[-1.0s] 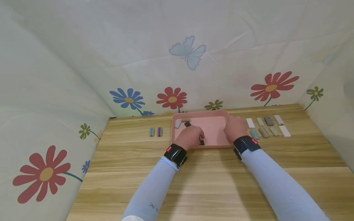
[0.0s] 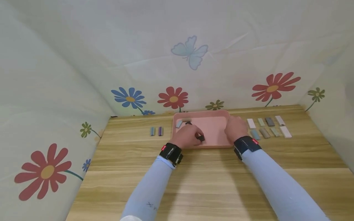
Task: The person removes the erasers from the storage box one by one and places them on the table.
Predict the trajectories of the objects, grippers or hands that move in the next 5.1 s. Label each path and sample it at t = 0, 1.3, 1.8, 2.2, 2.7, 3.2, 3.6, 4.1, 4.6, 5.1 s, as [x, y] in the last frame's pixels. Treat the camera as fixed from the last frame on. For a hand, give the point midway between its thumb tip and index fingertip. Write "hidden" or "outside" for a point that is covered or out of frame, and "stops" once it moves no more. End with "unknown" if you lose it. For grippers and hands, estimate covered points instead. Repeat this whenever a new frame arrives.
black eraser: [201, 138] [143, 125] [143, 127] [144, 128] stops
pale green eraser: hidden [197, 138] [197, 138] [197, 138] [197, 138] [197, 138] [200, 138] [199, 137] [198, 138] [172, 124]
left hand: [204, 138] [149, 125] [149, 129] [147, 130] [171, 116] [198, 133] [200, 137] [200, 138] [199, 136] [177, 123]

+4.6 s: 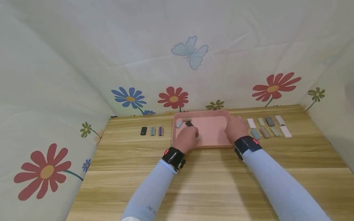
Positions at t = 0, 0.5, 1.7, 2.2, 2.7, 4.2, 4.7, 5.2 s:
pale green eraser: [199, 138] [172, 124] [137, 129] [137, 129] hidden [136, 133] stops
white eraser: [179, 142] [179, 142] [179, 142] [179, 142] [179, 142] hidden hidden [175, 129]
left hand: [200, 136] [177, 123] [142, 129] [141, 130] [147, 118] [189, 140] [188, 141] [179, 127]

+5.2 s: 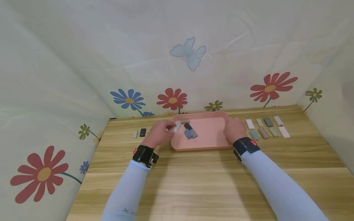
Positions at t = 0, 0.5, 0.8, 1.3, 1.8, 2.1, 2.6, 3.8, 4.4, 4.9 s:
white eraser: [174, 130] [136, 120] [126, 127] [128, 131] [129, 132] stops
blue eraser: [188, 134] [188, 134] [188, 134] [188, 134] [188, 134] [188, 134] [188, 134] hidden hidden [169, 124]
left hand: [178, 128] [141, 119] [132, 125] [132, 129] [133, 131] [132, 126] [162, 110] [193, 133] [191, 137] [174, 124]

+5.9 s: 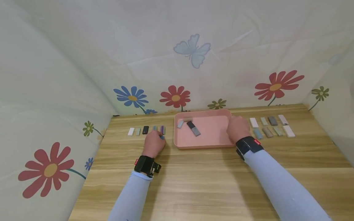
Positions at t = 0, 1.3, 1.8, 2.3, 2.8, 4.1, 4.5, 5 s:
gray-blue eraser: [196, 131] [196, 131] [196, 131] hidden hidden [153, 133] [153, 137] hidden
left hand: [166, 138] [173, 125] [198, 126] [200, 130] [199, 131] [157, 136] [157, 140] [158, 137]

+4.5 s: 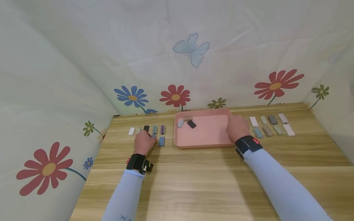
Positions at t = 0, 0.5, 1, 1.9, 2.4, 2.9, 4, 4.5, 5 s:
black eraser: [191, 124] [191, 124] [191, 124] hidden hidden hidden [157, 123] [143, 134] [144, 136]
left hand: [157, 140] [158, 136] [180, 114] [198, 125] [198, 125] [196, 130] [163, 123] [149, 135] [149, 137]

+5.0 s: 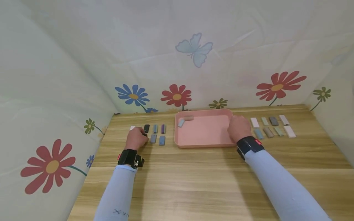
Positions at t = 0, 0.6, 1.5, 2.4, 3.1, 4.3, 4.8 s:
light blue eraser: [181, 123] [181, 123] hidden hidden hidden [134, 131] [137, 136]
left hand: [150, 136] [149, 138] [188, 115] [194, 123] [193, 134] [141, 130] [142, 135]

